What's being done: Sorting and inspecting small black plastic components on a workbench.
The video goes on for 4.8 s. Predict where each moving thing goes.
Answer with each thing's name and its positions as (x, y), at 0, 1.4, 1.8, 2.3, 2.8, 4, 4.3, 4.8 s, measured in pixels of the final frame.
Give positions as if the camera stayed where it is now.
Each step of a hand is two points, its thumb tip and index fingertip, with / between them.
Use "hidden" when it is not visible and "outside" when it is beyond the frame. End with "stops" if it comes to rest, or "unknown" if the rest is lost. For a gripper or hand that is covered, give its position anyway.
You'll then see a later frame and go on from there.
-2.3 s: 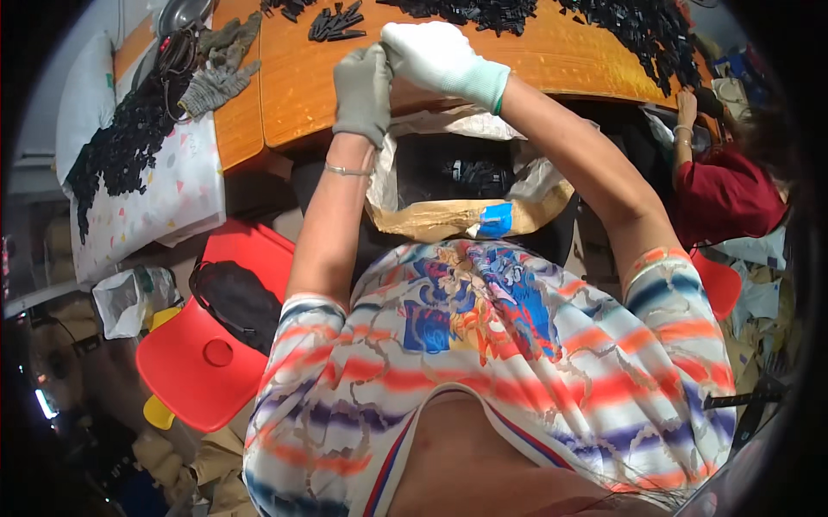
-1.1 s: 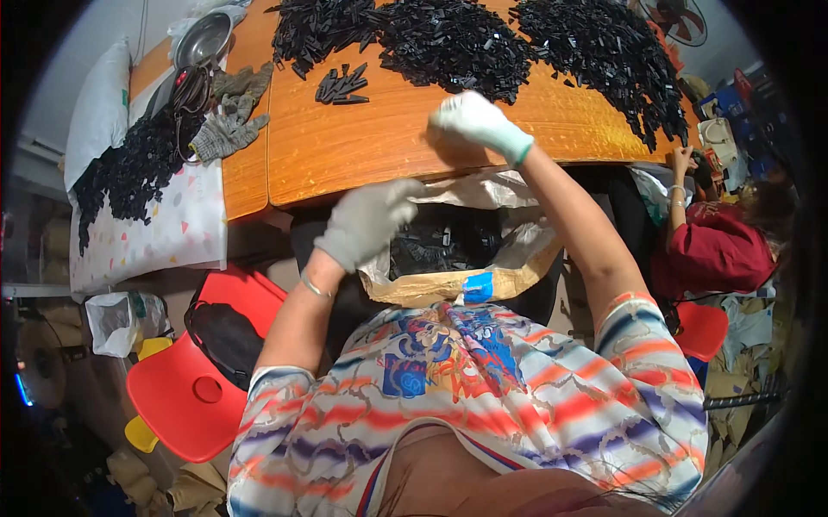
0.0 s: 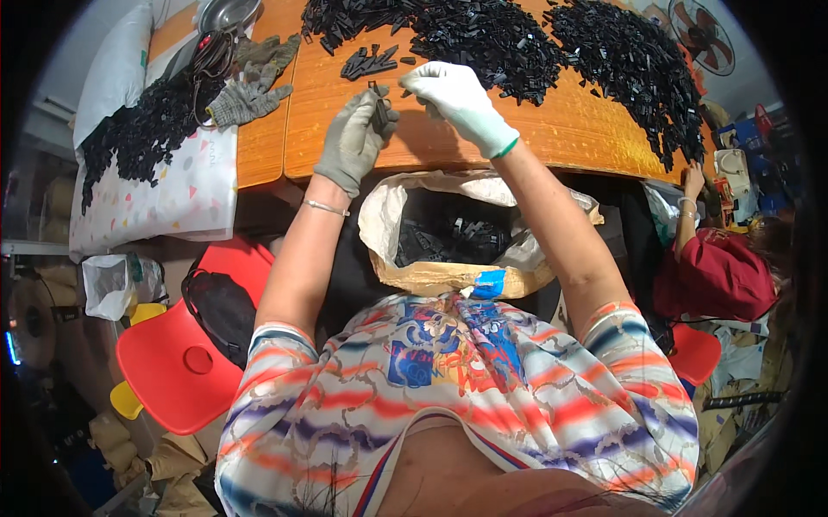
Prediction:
long black plastic clip: (374, 90) hidden (409, 103) (423, 123) hidden hidden hidden hidden
long black plastic clip: hidden hidden hidden hidden hidden (371, 56) (371, 58) (383, 71)
left hand: (368, 93)/(380, 90) (393, 100)/(401, 116) (401, 110)/(408, 114) (411, 128)/(418, 134) (404, 163)/(407, 156) (378, 62)/(376, 53) (384, 65)/(379, 59) (382, 78)/(390, 74)
right hand: (407, 79)/(410, 89) (403, 107)/(410, 104) (433, 89)/(422, 94) (441, 109)/(428, 118) (448, 207)/(450, 203) (391, 63)/(390, 64) (409, 61)/(404, 56) (396, 59)/(389, 50)

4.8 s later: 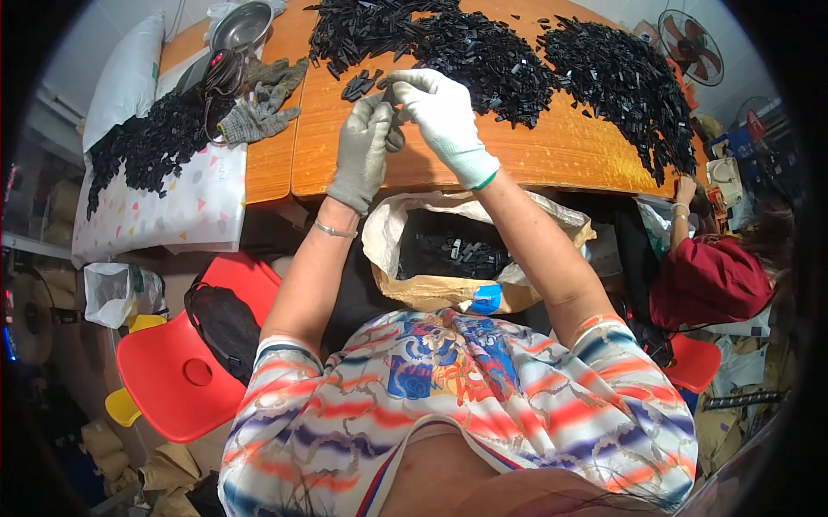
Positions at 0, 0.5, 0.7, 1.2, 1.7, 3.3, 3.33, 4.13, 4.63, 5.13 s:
long black plastic clip: (387, 96) (383, 101) (392, 109) (413, 131) (434, 153) hidden hidden hidden hidden hidden
long black plastic clip: hidden hidden hidden hidden hidden (372, 101) (372, 102) (387, 105) (399, 107) (403, 114)
left hand: (385, 103)/(393, 99) (383, 107)/(389, 104) (383, 109)/(391, 111) (416, 104)/(423, 117) (427, 154)/(433, 166) (361, 97)/(353, 96) (360, 99)/(353, 98) (379, 109)/(390, 112) (389, 116)/(403, 115) (397, 118)/(406, 116)
right hand: (398, 85)/(392, 76) (395, 94)/(390, 86) (392, 104)/(394, 97) (428, 108)/(429, 105) (447, 145)/(440, 152) (405, 105)/(409, 104) (407, 103)/(410, 104) (414, 101)/(409, 98) (413, 99)/(409, 91) (409, 118)/(416, 114)

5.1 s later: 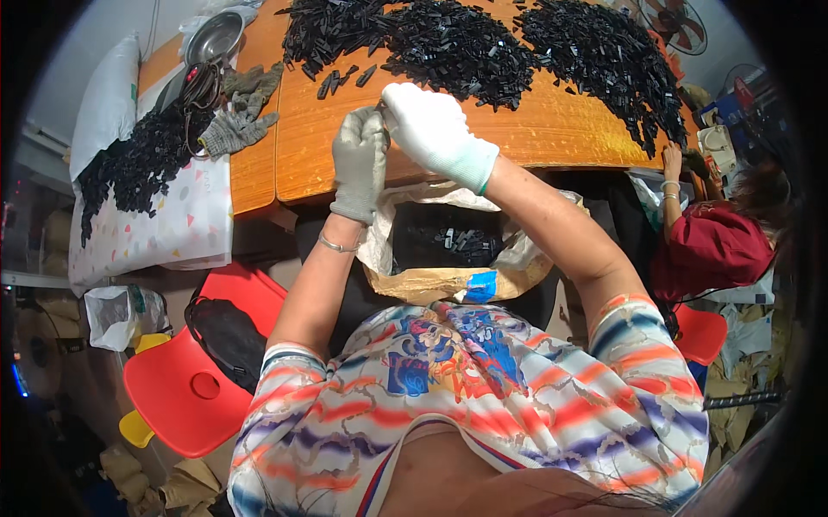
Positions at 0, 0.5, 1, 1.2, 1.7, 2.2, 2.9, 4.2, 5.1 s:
long black plastic clip: (380, 107) (393, 118) (406, 129) (415, 142) hidden hidden hidden hidden hidden
long black plastic clip: (366, 75) (366, 75) (366, 75) (366, 75) (366, 75) (369, 87) (372, 104) (391, 105) (394, 106)
left hand: (375, 112)/(384, 110) (389, 101)/(398, 113) (395, 133)/(400, 141) (411, 150)/(418, 158) (421, 214)/(428, 201) (369, 74)/(358, 73) (376, 110)/(371, 95) (389, 110)/(397, 109) (392, 111)/(399, 109)
right hand: (388, 111)/(394, 106) (399, 109)/(407, 104) (429, 112)/(417, 124) (425, 140)/(422, 148) (433, 98)/(437, 102) (432, 85)/(429, 87) (440, 109)/(443, 111) (412, 95)/(409, 91) (402, 106)/(405, 95)

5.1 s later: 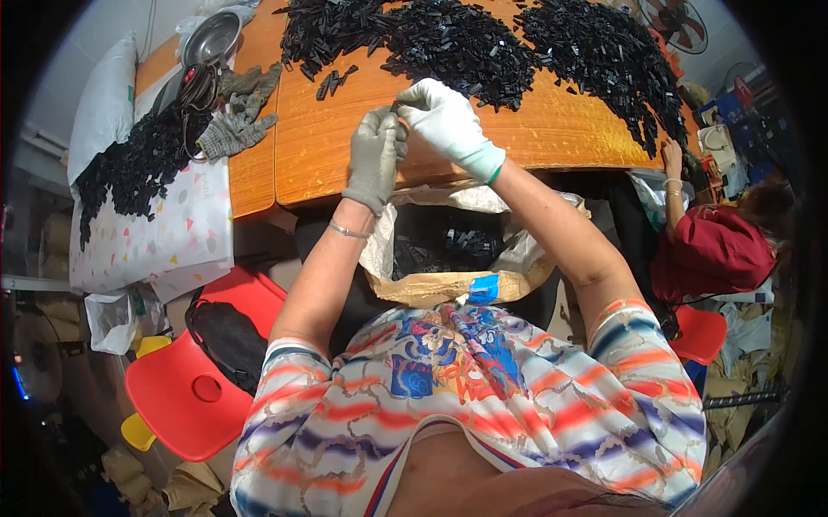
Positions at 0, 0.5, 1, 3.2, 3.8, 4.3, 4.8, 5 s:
long black plastic clip: hidden hidden hidden hidden (328, 111) (359, 112) (366, 125) (368, 124)
left hand: (393, 114)/(399, 112) (396, 119)/(403, 133) (396, 123)/(403, 128) (341, 118)/(341, 113) (328, 117)/(317, 113) (352, 119)/(363, 115) (354, 127)/(369, 124) (357, 128)/(372, 129)
right hand: (403, 108)/(406, 97) (405, 125)/(409, 120) (425, 106)/(414, 112) (409, 140)/(418, 140) (420, 136)/(424, 137) (381, 110)/(373, 97) (376, 112)/(369, 104) (377, 114)/(372, 107)

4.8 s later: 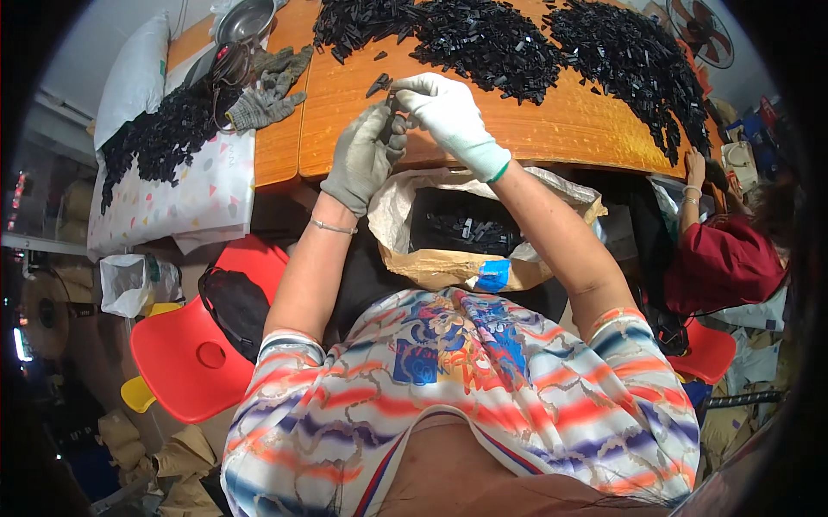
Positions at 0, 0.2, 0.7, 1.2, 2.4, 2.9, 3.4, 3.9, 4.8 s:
long black plastic clip: (376, 85) (376, 85) (376, 85) (376, 85) hidden hidden hidden (399, 98) hidden
left hand: (380, 107)/(394, 105) (382, 107)/(396, 110) (392, 110)/(402, 114) (415, 91)/(424, 103) (366, 94)/(377, 77) (367, 91)/(377, 87) (370, 71)/(377, 71) (395, 110)/(405, 102) (403, 116)/(409, 117)
right hand: (401, 93)/(396, 87) (403, 96)/(398, 89) (404, 109)/(405, 99) (427, 91)/(430, 85) (385, 88)/(395, 87) (401, 93)/(401, 94) (423, 105)/(431, 105) (416, 102)/(408, 97) (409, 113)/(414, 105)

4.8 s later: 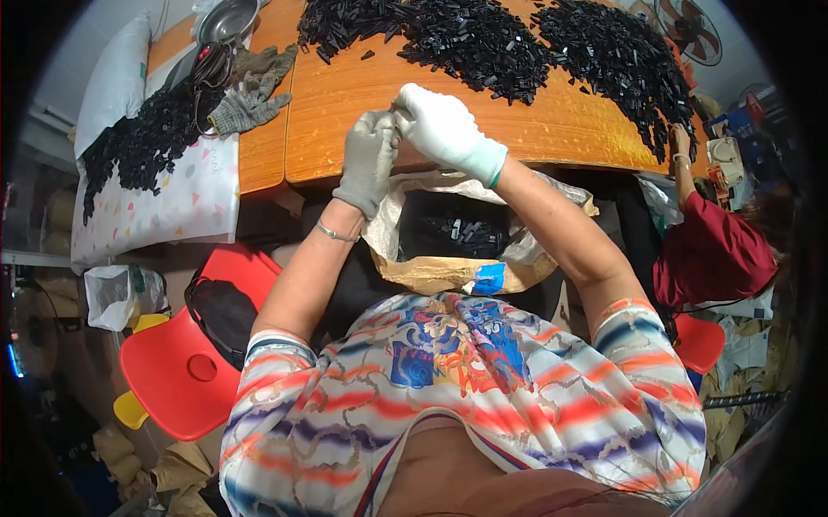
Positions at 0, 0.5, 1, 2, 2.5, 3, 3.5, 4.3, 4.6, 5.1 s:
long black plastic clip: hidden hidden hidden hidden hidden hidden hidden (346, 84) (355, 86) (371, 91)
left hand: (392, 117)/(398, 118) (400, 108)/(407, 116) (405, 101)/(407, 117) (419, 106)/(420, 115) (409, 121)/(419, 131) (438, 208)/(441, 211) (318, 65)/(315, 57) (332, 80)/(346, 66) (334, 86)/(348, 81) (366, 97)/(378, 93)
right hand: (398, 114)/(403, 106) (411, 109)/(414, 100) (413, 106)/(422, 97) (428, 109)/(433, 103) (447, 102)/(430, 108) (442, 166)/(448, 171) (409, 89)/(424, 83) (437, 114)/(433, 115) (439, 125)/(439, 123) (411, 100)/(407, 96)

